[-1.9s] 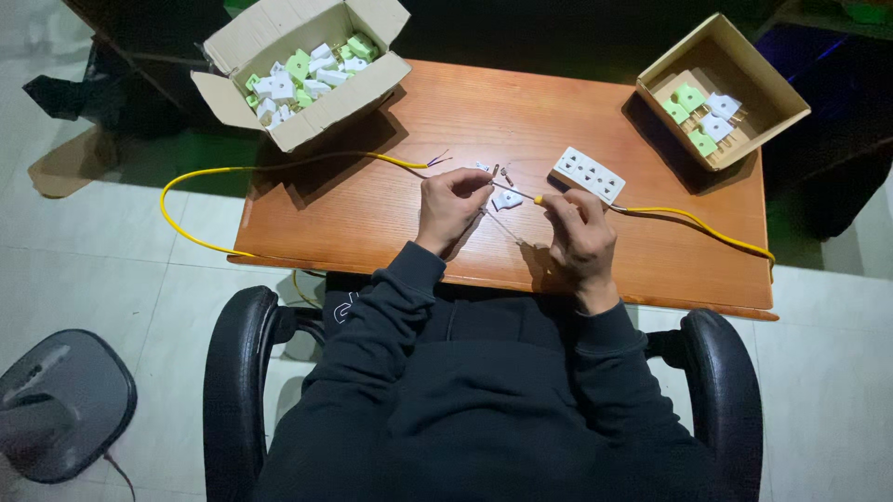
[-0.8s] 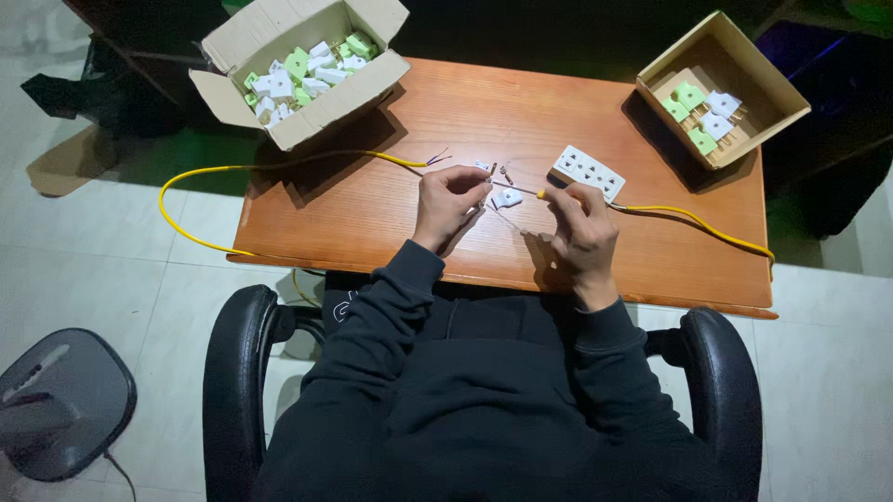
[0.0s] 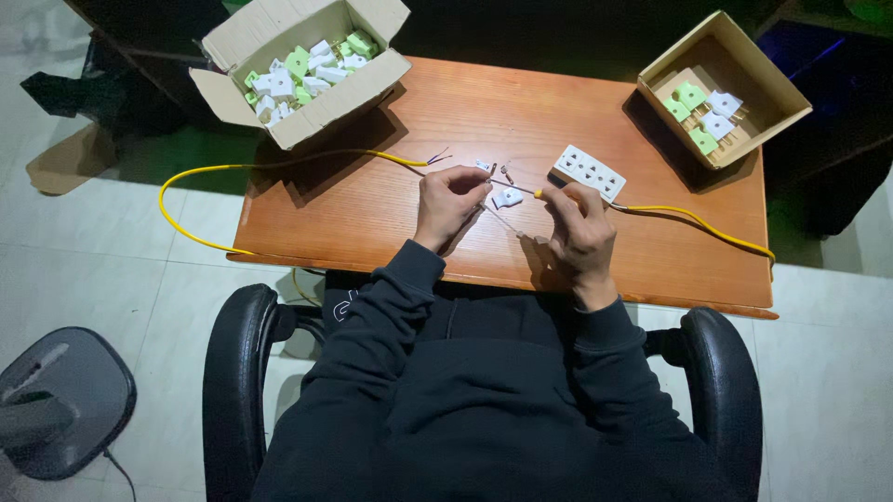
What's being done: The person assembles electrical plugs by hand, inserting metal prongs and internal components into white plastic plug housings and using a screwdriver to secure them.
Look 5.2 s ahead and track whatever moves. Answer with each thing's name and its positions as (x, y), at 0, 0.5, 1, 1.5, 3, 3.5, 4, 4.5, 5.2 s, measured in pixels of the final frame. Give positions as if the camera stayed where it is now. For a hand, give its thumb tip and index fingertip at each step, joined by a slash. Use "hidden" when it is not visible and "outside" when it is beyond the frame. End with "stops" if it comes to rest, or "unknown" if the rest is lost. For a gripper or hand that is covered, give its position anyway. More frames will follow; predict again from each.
yellow and red screwdriver: (539, 194) (538, 194) (538, 196) (539, 196) (564, 194) (569, 196) (560, 197) (556, 200) (552, 198)
metal plug prong: (491, 172) (491, 171) (492, 172) (494, 174) (501, 149) stops
left hand: (488, 186)/(490, 172) (489, 187)/(489, 172) (488, 187)/(490, 173) (488, 192)/(493, 178) (488, 149)/(494, 143) (502, 168)/(500, 168) (512, 179)/(515, 171) (511, 182)/(513, 170) (507, 183)/(510, 177)
right hand: (549, 198)/(542, 190) (550, 198)/(542, 189) (546, 200)/(538, 192) (536, 197)/(557, 193) (566, 191)/(582, 197) (570, 191)/(585, 199) (560, 196)/(577, 199) (556, 199)/(572, 200) (552, 200)/(570, 186)

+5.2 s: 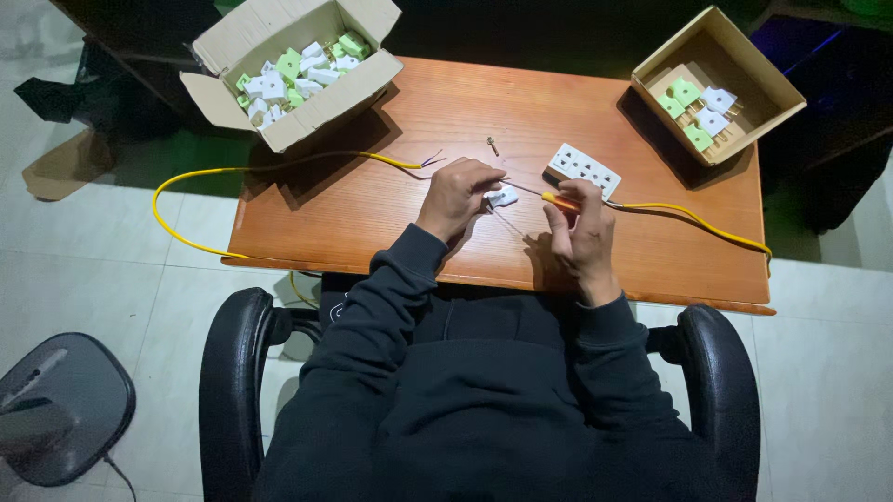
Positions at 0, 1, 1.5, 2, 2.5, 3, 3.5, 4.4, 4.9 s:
metal plug prong: (500, 179) (498, 185) (497, 187) (497, 188) (459, 181) (456, 176) (468, 174) (480, 181) (480, 182)
left hand: (502, 183)/(505, 177) (493, 182)/(503, 182) (493, 184)/(503, 182) (488, 184)/(499, 184) (461, 184)/(461, 171) (454, 178)/(455, 167) (470, 176)/(466, 167) (471, 195)/(463, 191) (471, 195)/(470, 178)
right hand: (546, 199)/(564, 185) (547, 193)/(571, 182) (551, 187)/(571, 184) (562, 178)/(569, 187) (535, 204)/(546, 193) (472, 193)/(464, 178) (476, 190)/(472, 173) (499, 187)/(491, 186) (496, 181)/(488, 183)

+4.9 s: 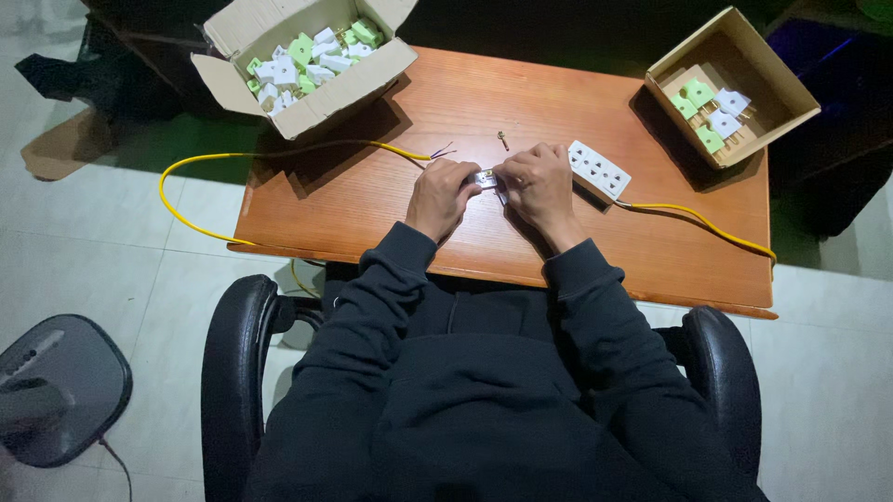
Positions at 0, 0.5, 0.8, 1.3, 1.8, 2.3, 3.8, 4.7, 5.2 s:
metal plug prong: (502, 141) (502, 141) (502, 141) (502, 141) (502, 141) (502, 141) (508, 133) (495, 181) (497, 181)
right hand: (505, 175)/(498, 176) (506, 180)/(495, 176) (505, 182)/(498, 176) (502, 180)/(496, 177) (502, 178)/(499, 173) (504, 179)/(496, 176) (514, 137)/(513, 134) (508, 184)/(499, 181) (511, 181)/(501, 184)

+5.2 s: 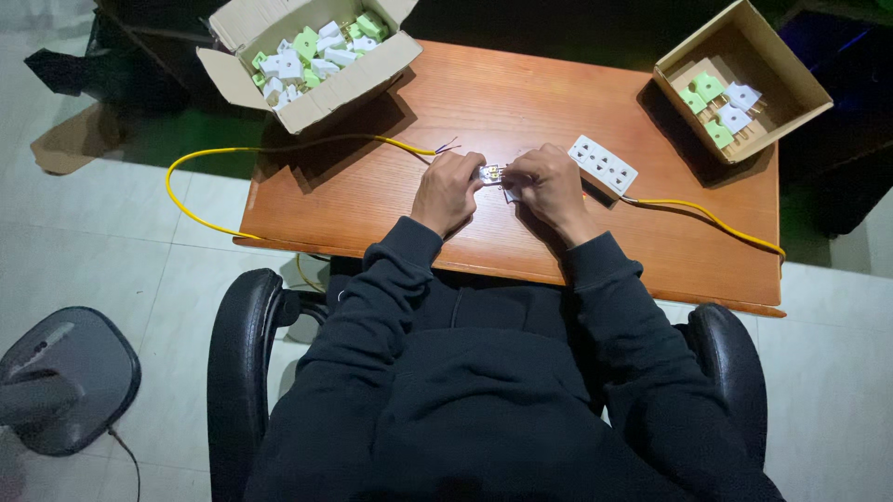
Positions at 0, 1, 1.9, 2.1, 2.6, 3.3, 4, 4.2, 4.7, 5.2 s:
white plug cover: (512, 194) hidden (516, 195) (510, 174) (484, 171) stops
right hand: (515, 176)/(505, 179) (509, 185)/(504, 181) (525, 206)/(523, 183) (517, 188)/(515, 167) (505, 183)/(499, 170) (489, 183)/(492, 168) (483, 182)/(484, 162) stops

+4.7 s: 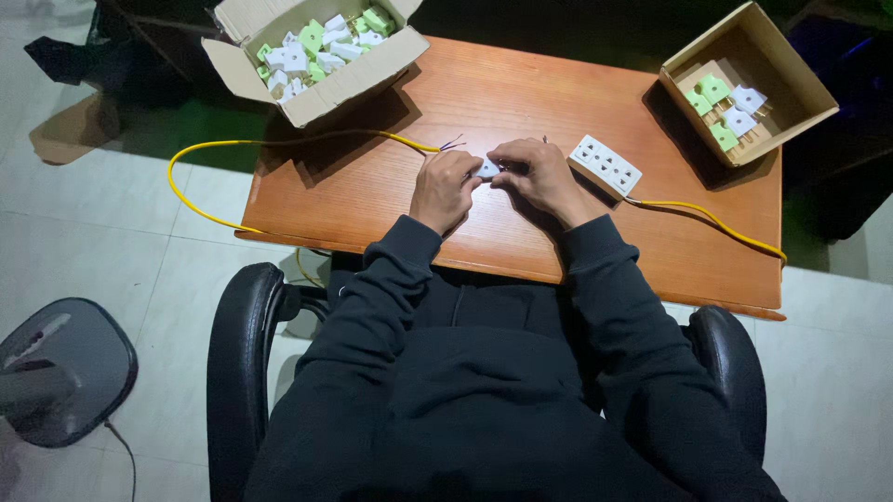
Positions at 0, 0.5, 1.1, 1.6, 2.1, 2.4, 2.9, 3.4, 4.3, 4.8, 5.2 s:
white plug housing base: (487, 173) (486, 172) (489, 172) (483, 173) (487, 172) (488, 171) (488, 169) (489, 170) (449, 138) (405, 136) (438, 145)
white plug cover: (487, 169) (486, 167) (489, 168) (483, 169) (487, 169) (488, 168) (488, 166) (489, 167) (449, 135) (405, 133) (438, 143)
left hand: (481, 180)/(482, 165) (482, 178)/(484, 163) (482, 182)/(484, 162) (485, 181)/(482, 154) (490, 178)/(492, 155) (487, 182)/(490, 152) (486, 177)/(492, 148) (485, 179)/(492, 156) (447, 145)/(449, 132) (408, 140)/(404, 138) (441, 147)/(437, 144)
right hand: (489, 180)/(489, 160) (490, 180)/(488, 159) (488, 181)/(489, 154) (486, 184)/(487, 155) (486, 184)/(489, 154) (486, 186)/(492, 151) (493, 177)/(495, 148) (489, 179)/(491, 150) (505, 184)/(505, 179) (524, 167)/(516, 155) (611, 151)/(597, 129)

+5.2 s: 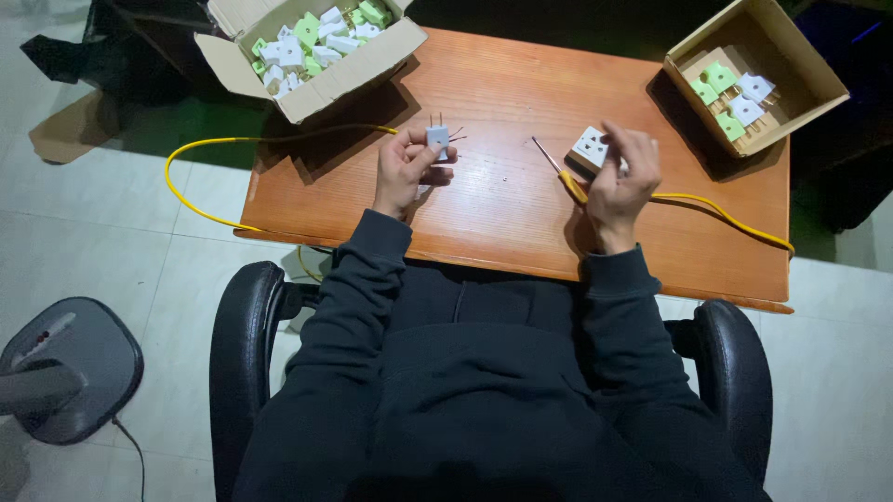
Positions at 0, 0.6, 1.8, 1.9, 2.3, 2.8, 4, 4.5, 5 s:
yellow and red screwdriver: (564, 176) (562, 176) (531, 142) (531, 142) (531, 142) hidden (542, 178) stops
white plug housing base: (438, 141) (467, 144) (471, 137) (474, 139) (497, 151) stops
white plug cover: (438, 138) (467, 141) (471, 135) (474, 136) (497, 148) stops
left hand: (440, 143)/(437, 140) (467, 147)/(470, 138) (474, 146)/(472, 135) (472, 144)/(473, 136) (496, 157)/(495, 145) (493, 152)/(490, 142) (496, 162)/(487, 150) stops
right hand: (615, 144)/(601, 122) (556, 195)/(560, 177) (501, 178)/(504, 181) (501, 176)/(506, 173) (500, 147)/(498, 144) (505, 142)/(499, 149) (563, 190)/(556, 174) (546, 187)/(555, 170) (538, 181)/(567, 165)

